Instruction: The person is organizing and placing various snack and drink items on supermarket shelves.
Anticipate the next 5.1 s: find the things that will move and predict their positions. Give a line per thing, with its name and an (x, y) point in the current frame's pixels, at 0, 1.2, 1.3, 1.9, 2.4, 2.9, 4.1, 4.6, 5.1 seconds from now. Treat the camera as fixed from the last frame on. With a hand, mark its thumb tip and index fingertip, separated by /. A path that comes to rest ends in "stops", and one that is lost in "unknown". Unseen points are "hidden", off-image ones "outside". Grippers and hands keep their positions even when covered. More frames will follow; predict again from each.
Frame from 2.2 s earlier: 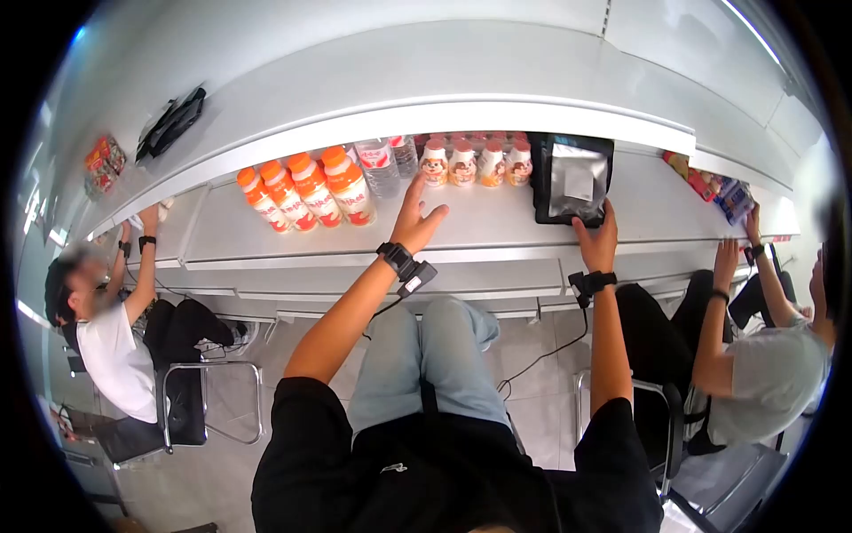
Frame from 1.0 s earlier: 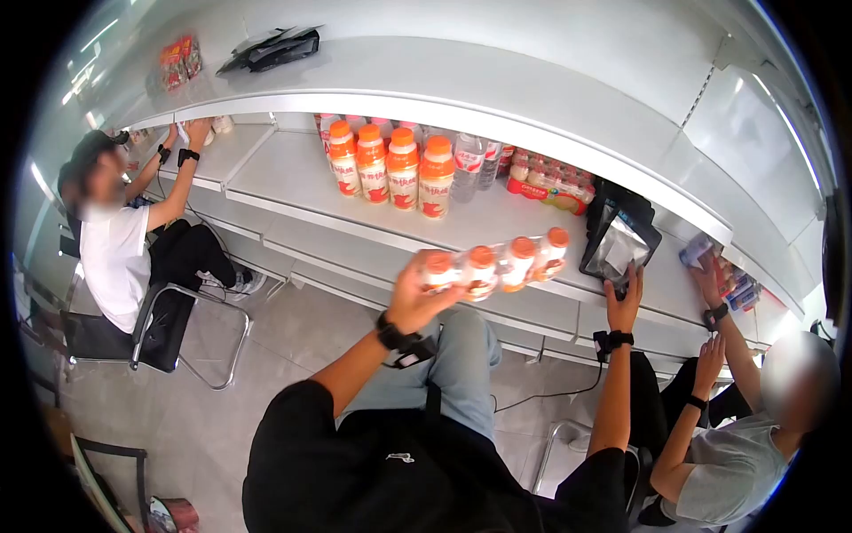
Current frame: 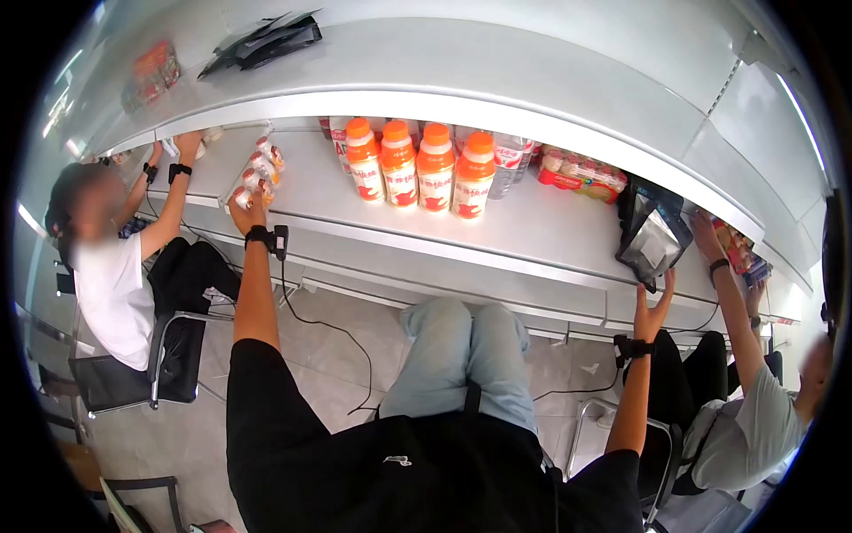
black and silver pouch: (253, 36) (253, 36) (253, 36) (244, 27) (383, 264) (603, 257) (649, 225) stops
left hand: (257, 188)/(242, 188) (486, 283)/(495, 265) (463, 287)/(474, 274) (220, 21)/(217, 20) (385, 89)/(433, 90) (588, 296)/(594, 269) (632, 230)/(621, 217) (624, 242)/(617, 204) (570, 318)/(580, 309)
right hand: (643, 285)/(670, 269) (569, 237)/(566, 223) (576, 249)/(570, 240) (553, 295)/(549, 289) (515, 321)/(478, 296) (625, 310)/(624, 297) (653, 241)/(680, 225) (649, 236)/(671, 226) (682, 250)/(682, 235)

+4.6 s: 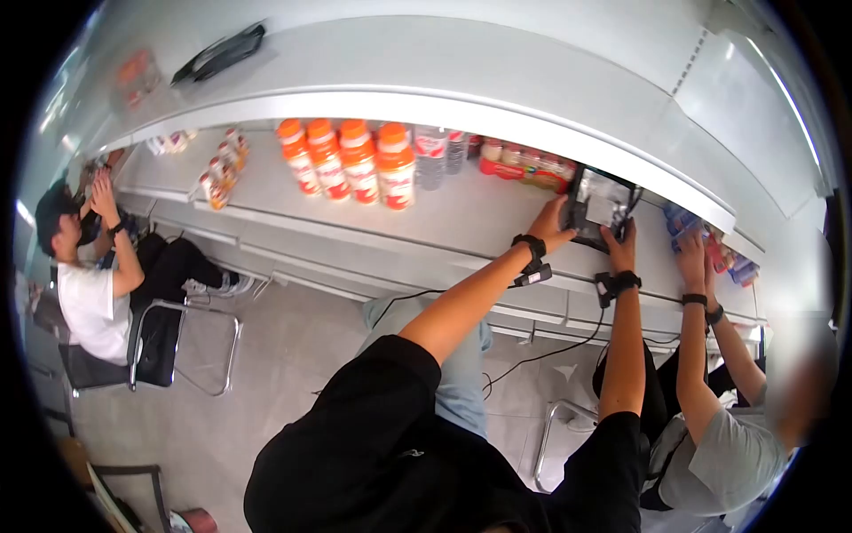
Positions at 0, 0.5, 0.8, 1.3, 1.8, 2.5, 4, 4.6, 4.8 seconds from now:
black and silver pouch: hidden (190, 55) (190, 55) (201, 54) (163, 22) (461, 335) (599, 223) stops
black and silver pouch: hidden hidden hidden (218, 43) (218, 43) (218, 43) (218, 43) (227, 38) (194, 32)
left hand: (572, 233)/(564, 193) (455, 306)/(470, 298) (165, 85)/(171, 74) (180, 74)/(180, 65) (118, 11)/(129, 4) (500, 273)/(552, 271) (197, 166)/(203, 152) (215, 38)/(218, 34) (184, 15)/(187, 13)
right hand: (602, 227)/(631, 218) (637, 241)/(640, 226) (569, 262)/(563, 251) (475, 281)/(476, 269) (472, 301)/(472, 287) (511, 400)/(507, 380) (611, 267)/(631, 258) (618, 328)/(628, 320) (612, 347)/(620, 338)

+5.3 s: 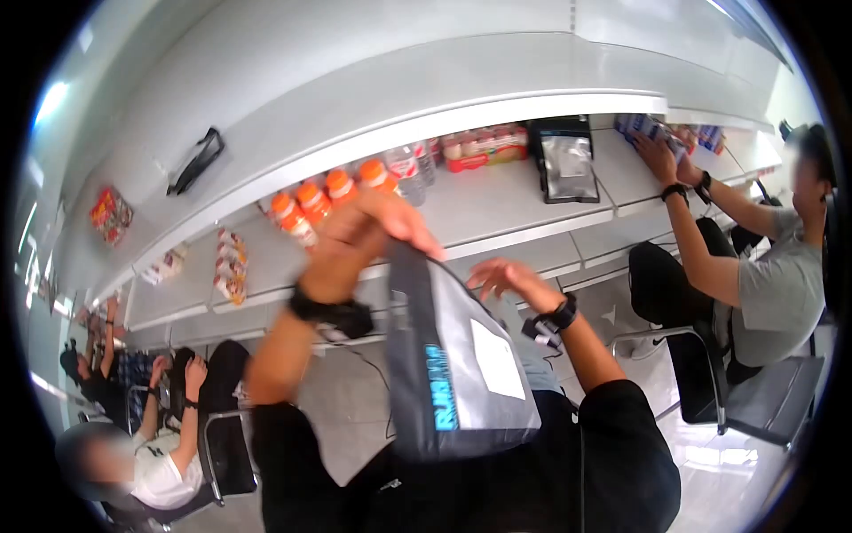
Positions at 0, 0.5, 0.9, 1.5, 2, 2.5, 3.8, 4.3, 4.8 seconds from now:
black and silver pouch: (459, 362) (558, 236) (570, 166) stops
black and silver pouch: (197, 161) (197, 161) (197, 161) (197, 161) (197, 161) (197, 161) (191, 165) (179, 110) (500, 293)
left hand: (390, 236)/(392, 232) (533, 199)/(545, 195) (552, 196)/(541, 190) (548, 193)/(541, 183) (553, 199)/(539, 178) (474, 255)/(477, 243) (184, 182)/(184, 175) (113, 135)/(111, 123) (498, 227)/(508, 216)
right hand: (507, 270)/(475, 276) (589, 270)/(581, 258) (584, 194)/(602, 178) (576, 196)/(607, 170) (583, 192)/(604, 168) (597, 197)/(597, 184) (555, 256)/(552, 252) (548, 257)/(547, 250) (526, 310)/(503, 291)

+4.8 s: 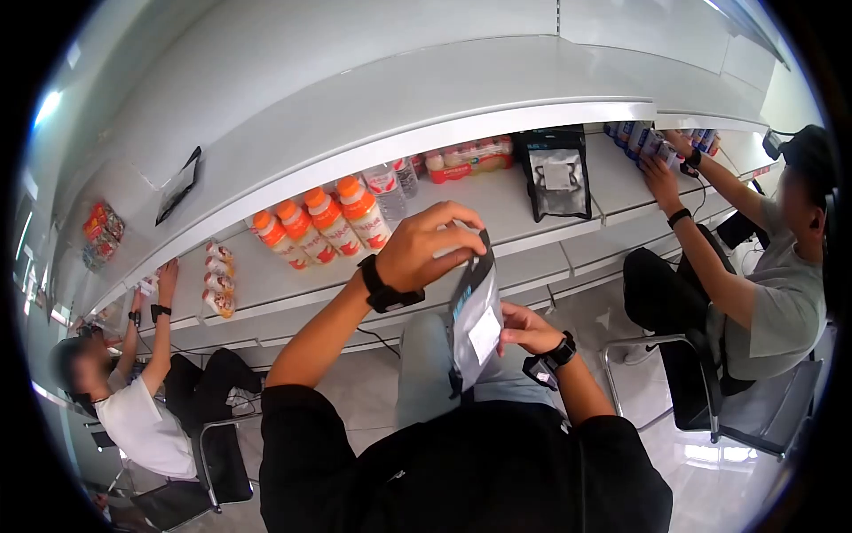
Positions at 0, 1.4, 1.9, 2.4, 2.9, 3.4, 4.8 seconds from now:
black and silver pouch: (475, 317) (559, 173) (555, 170) (564, 169) (565, 165) (565, 167) (559, 171)
left hand: (468, 254)/(478, 243) (548, 195)/(530, 184) (540, 186)/(518, 167) (542, 188)/(522, 166) (542, 190)/(520, 166) (542, 192)/(530, 179) (155, 219)/(146, 224)
right hand: (503, 333)/(481, 313) (563, 189)/(588, 169) (555, 182)/(586, 163) (561, 176)/(590, 163) (563, 175)/(582, 161) (576, 176)/(592, 165) (595, 244)/(595, 230)

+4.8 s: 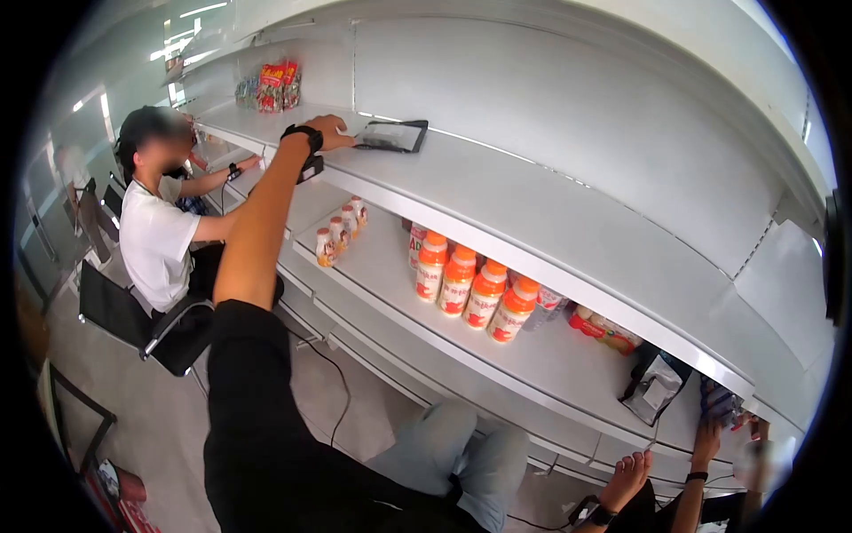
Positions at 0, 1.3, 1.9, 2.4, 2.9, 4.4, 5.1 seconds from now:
black and silver pouch: (390, 135) (578, 437) (659, 392) (655, 392) (647, 392) (619, 350) (619, 350)
left hand: (354, 140)/(338, 132) (534, 438)/(540, 426) (614, 413)/(625, 406) (614, 412)/(624, 401) (615, 401)/(620, 383) (507, 362)/(511, 355) (506, 358)/(510, 355)
right hand: (642, 460)/(648, 450) (558, 482)/(571, 466) (637, 427)/(663, 415) (631, 424)/(665, 420) (621, 426)/(647, 415) (561, 368)/(562, 358) (564, 364)/(556, 368)

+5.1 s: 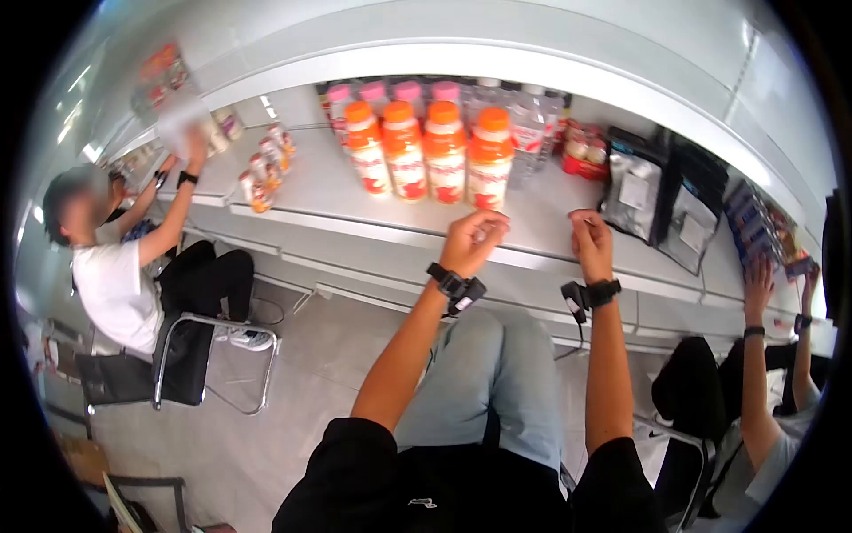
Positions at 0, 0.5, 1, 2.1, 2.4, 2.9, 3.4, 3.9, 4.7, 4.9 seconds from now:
orange and white drink bottle: (367, 151) (367, 151) (367, 151) (367, 149) (366, 149) (365, 153) (366, 181) (744, 181) (756, 45) (748, 53)
left hand: (501, 228)/(505, 223) (501, 226)/(505, 221) (500, 226)/(505, 221) (386, 182)/(366, 159) (385, 182)/(366, 161) (385, 182)/(366, 163) (385, 216)/(368, 195) (695, 393)/(711, 243) (767, 80)/(744, 69) (747, 85)/(726, 75)
right hand: (577, 215)/(569, 223) (579, 216)/(570, 232) (580, 221)/(575, 244) (574, 219)/(564, 215) (573, 218)/(564, 217) (572, 220)/(563, 217) (568, 224)/(559, 223) (574, 249)/(573, 227) unknown

